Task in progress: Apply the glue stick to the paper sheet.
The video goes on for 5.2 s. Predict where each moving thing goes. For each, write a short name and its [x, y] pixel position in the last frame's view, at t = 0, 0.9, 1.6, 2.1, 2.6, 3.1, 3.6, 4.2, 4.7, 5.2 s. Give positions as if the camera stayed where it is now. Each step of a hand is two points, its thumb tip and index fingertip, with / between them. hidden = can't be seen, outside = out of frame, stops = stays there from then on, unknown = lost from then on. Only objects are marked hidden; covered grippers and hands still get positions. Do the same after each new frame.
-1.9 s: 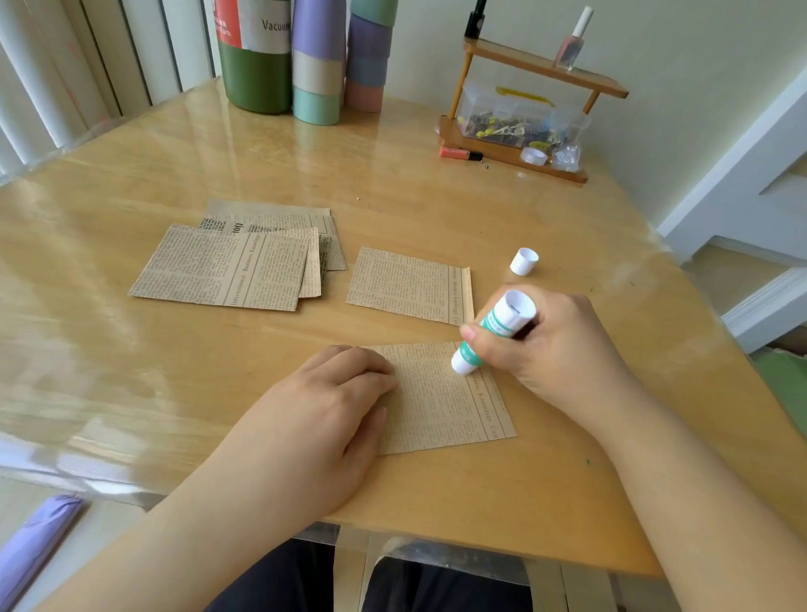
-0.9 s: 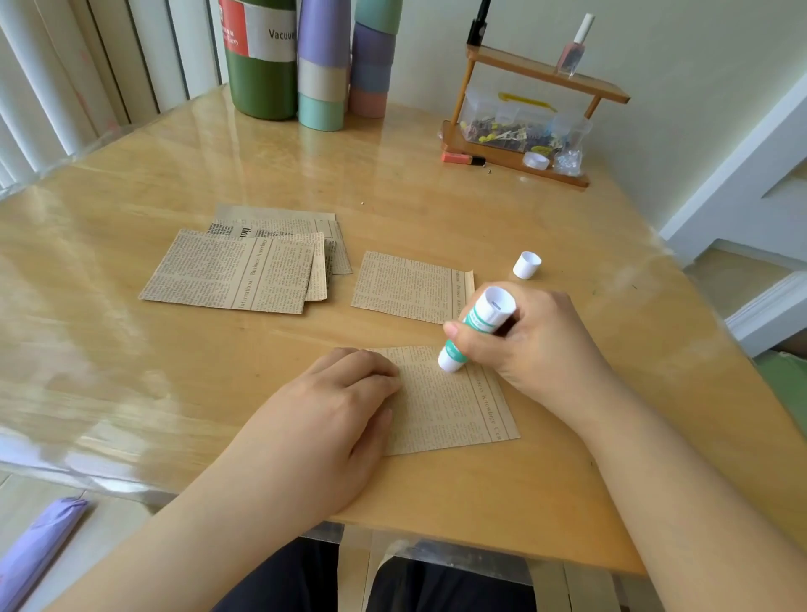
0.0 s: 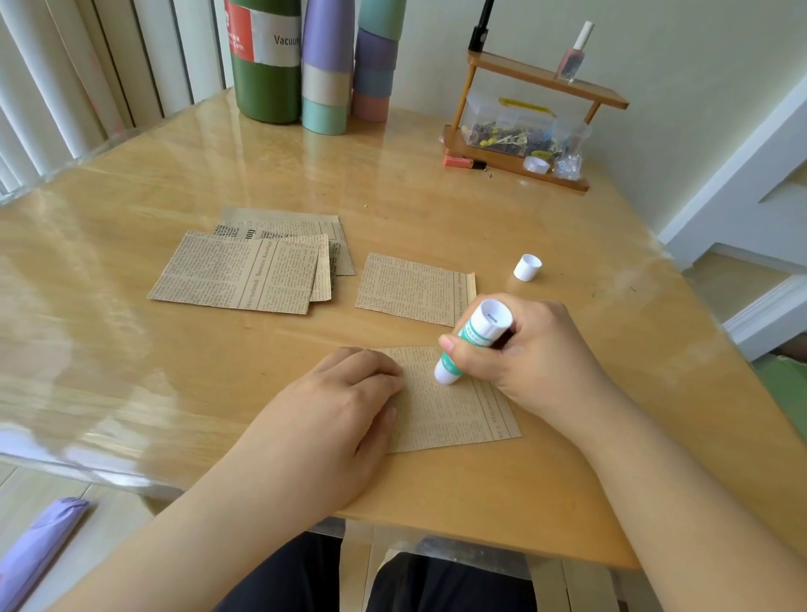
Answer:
white and green glue stick: [472, 342] [462, 350] [457, 359] [420, 313] [443, 363] [402, 313] [431, 364] [395, 326] [392, 336] [386, 356]
left hand: [389, 403]/[398, 393] [374, 414]/[372, 393] [374, 416]/[365, 391] [374, 415]/[365, 392] [370, 417]/[362, 397] [369, 418]/[361, 400] [370, 419]/[359, 405] [368, 414]/[355, 395] [361, 417]/[336, 410] [331, 393]/[332, 406]
right hand: [440, 340]/[468, 355] [429, 348]/[456, 365] [423, 361]/[450, 374] [392, 308]/[415, 337] [411, 365]/[435, 379] [375, 309]/[400, 332] [399, 365]/[424, 378] [365, 323]/[397, 338] [358, 335]/[391, 347] [351, 359]/[386, 365]

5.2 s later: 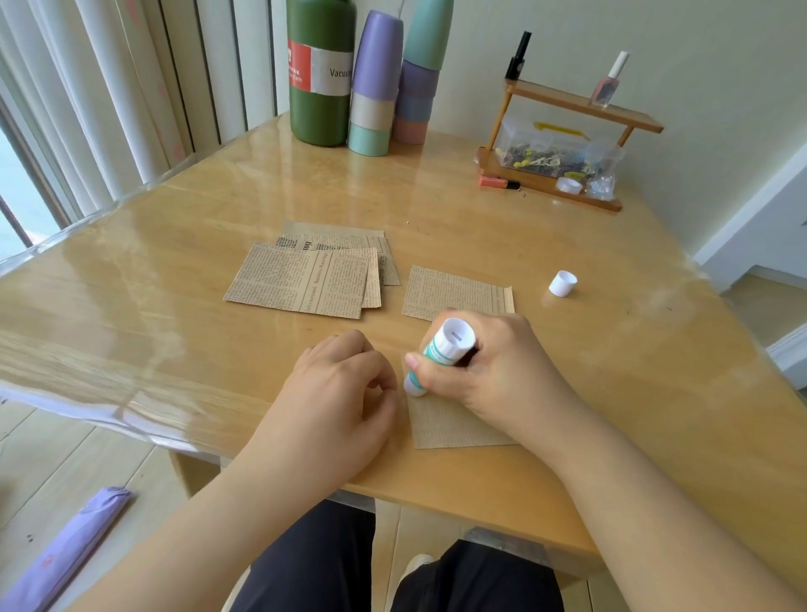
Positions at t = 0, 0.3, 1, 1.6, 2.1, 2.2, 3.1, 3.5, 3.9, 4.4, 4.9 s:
white and green glue stick: [438, 357] [455, 414] [466, 368] [502, 419] [502, 383] [517, 402] [551, 402] [579, 404] [585, 395] [611, 398] [650, 438]
left hand: [387, 389]/[386, 401] [394, 393]/[397, 403] [399, 399]/[399, 410] [404, 398]/[406, 405] [404, 400]/[406, 406] [404, 400]/[406, 406] [400, 401]/[406, 405] [407, 399]/[405, 406] stops
right hand: [409, 358]/[435, 367] [419, 412]/[448, 416] [428, 362]/[455, 373] [455, 411]/[475, 423] [458, 377]/[483, 388] [462, 395]/[488, 405] [495, 396]/[518, 408] [512, 394]/[534, 409] [523, 383]/[543, 400] [546, 382]/[564, 403] [564, 422]/[583, 440]

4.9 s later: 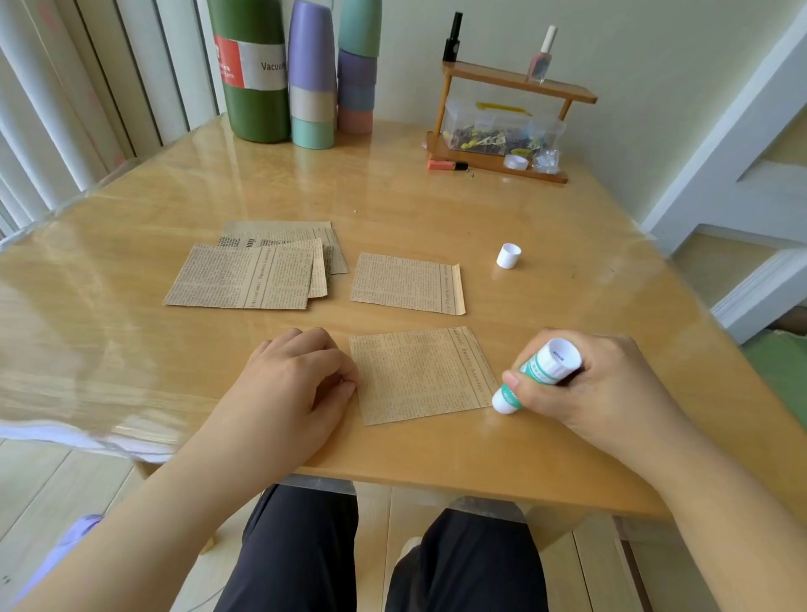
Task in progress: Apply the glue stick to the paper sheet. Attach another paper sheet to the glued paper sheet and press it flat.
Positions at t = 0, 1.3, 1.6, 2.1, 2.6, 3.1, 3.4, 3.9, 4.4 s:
white and green glue stick: [536, 375] [570, 276] [564, 284] [563, 286] [568, 281] stops
brown newsprint sheet with small printed box: [407, 283] [407, 283] [407, 283] [407, 283] [407, 283] [407, 283] [409, 281] [424, 263] [430, 350]
left hand: [351, 381]/[356, 388] [398, 284]/[386, 238] [399, 287]/[384, 255] [397, 284]/[387, 251] [371, 279]/[381, 264] [345, 274]/[345, 257] [352, 286]/[356, 270] [358, 246]/[364, 249] [361, 369]/[390, 350]
right hand: [503, 382]/[520, 397] [555, 279]/[576, 258] [545, 287]/[558, 263] [534, 302]/[553, 280] [483, 309]/[488, 305] [468, 262]/[475, 283] [447, 278]/[464, 289] [493, 256]/[498, 258] [497, 333]/[486, 307]

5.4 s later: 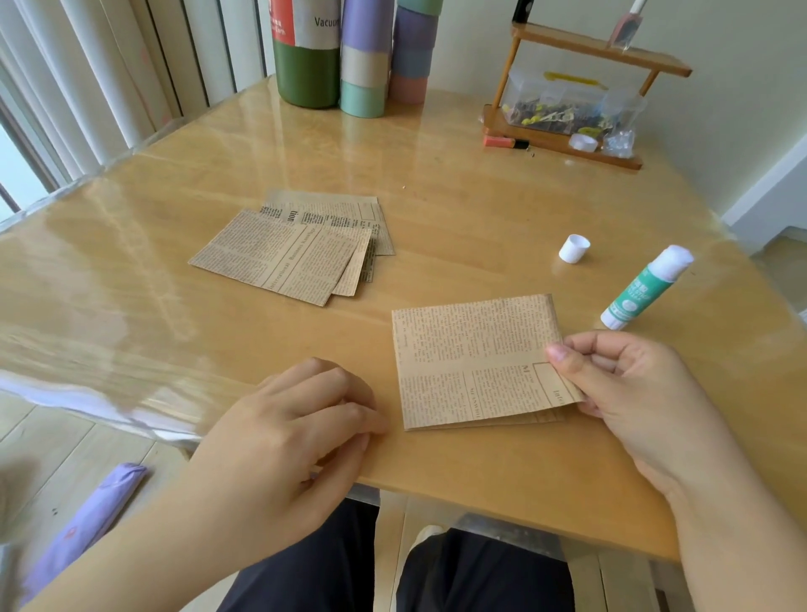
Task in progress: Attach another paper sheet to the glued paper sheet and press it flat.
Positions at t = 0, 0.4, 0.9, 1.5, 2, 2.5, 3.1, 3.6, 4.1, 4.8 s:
brown newsprint sheet with small printed box: [480, 361] [479, 364] [480, 364] [479, 365] [473, 373] stops
left hand: [364, 422]/[383, 431] [364, 423]/[376, 431] [362, 422]/[406, 406] [376, 417]/[399, 420] [364, 419]/[406, 405] [364, 420]/[407, 404] [418, 397]/[396, 422] [430, 409]/[407, 421] [449, 386]/[444, 398] [407, 397]/[409, 408]
right hand: [542, 343]/[535, 355] [544, 348]/[538, 358] [542, 349]/[539, 363] [542, 347]/[539, 363] [535, 366]/[548, 377] [534, 368]/[549, 381] [476, 396]/[487, 405] [537, 409]/[542, 424] [513, 389]/[518, 404] [557, 391]/[560, 405]

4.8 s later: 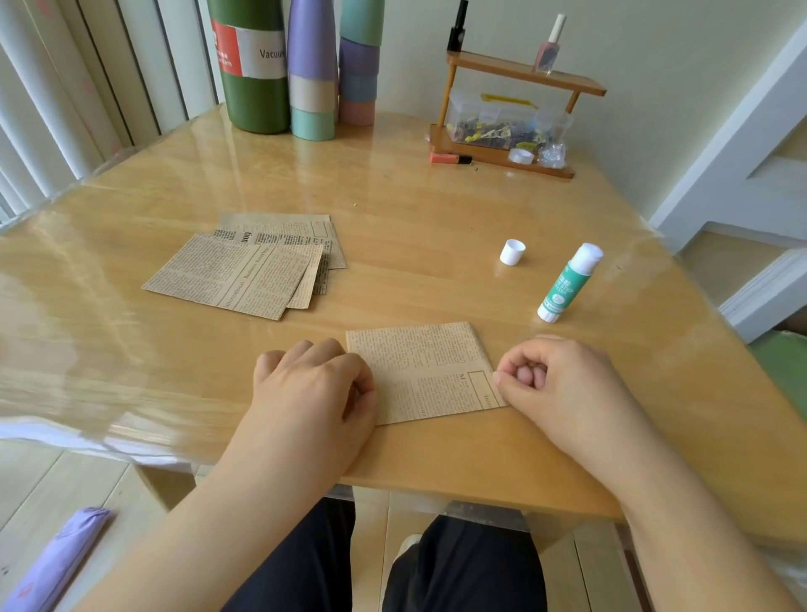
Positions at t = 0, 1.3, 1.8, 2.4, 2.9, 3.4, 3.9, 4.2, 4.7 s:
left hand: [360, 395]/[363, 406] [387, 351]/[387, 359] [350, 359]/[353, 370] [356, 333]/[358, 342] [382, 317]/[385, 321] [351, 329]/[351, 337] [380, 310]/[385, 316] [356, 313]/[360, 321] [412, 380]/[398, 345]
right hand: [499, 379]/[500, 390] [414, 358]/[413, 367] [483, 352]/[481, 361] [467, 345]/[469, 354] [415, 336]/[415, 344] [479, 334]/[481, 343] [404, 331]/[399, 339] [471, 324]/[470, 333] [412, 369]/[403, 309]

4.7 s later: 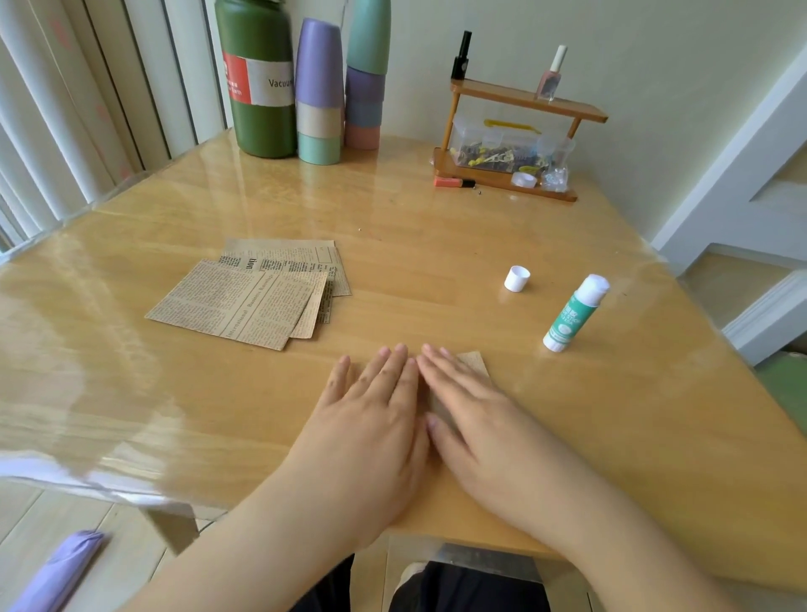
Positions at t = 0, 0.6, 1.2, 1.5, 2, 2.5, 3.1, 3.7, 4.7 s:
left hand: [416, 416]/[401, 377] [381, 427]/[348, 386] [430, 425]/[415, 339] [397, 421]/[363, 380] [425, 413]/[419, 321] [422, 418]/[419, 331] [431, 426]/[422, 336] [426, 422]/[418, 322] [424, 499]/[421, 366]
right hand: [416, 406]/[408, 341] [476, 404]/[470, 341] [436, 417]/[415, 337] [452, 406]/[454, 330] [441, 398]/[418, 326] [439, 406]/[423, 328] [441, 404]/[422, 332] [451, 371]/[456, 303] [501, 370]/[503, 312]

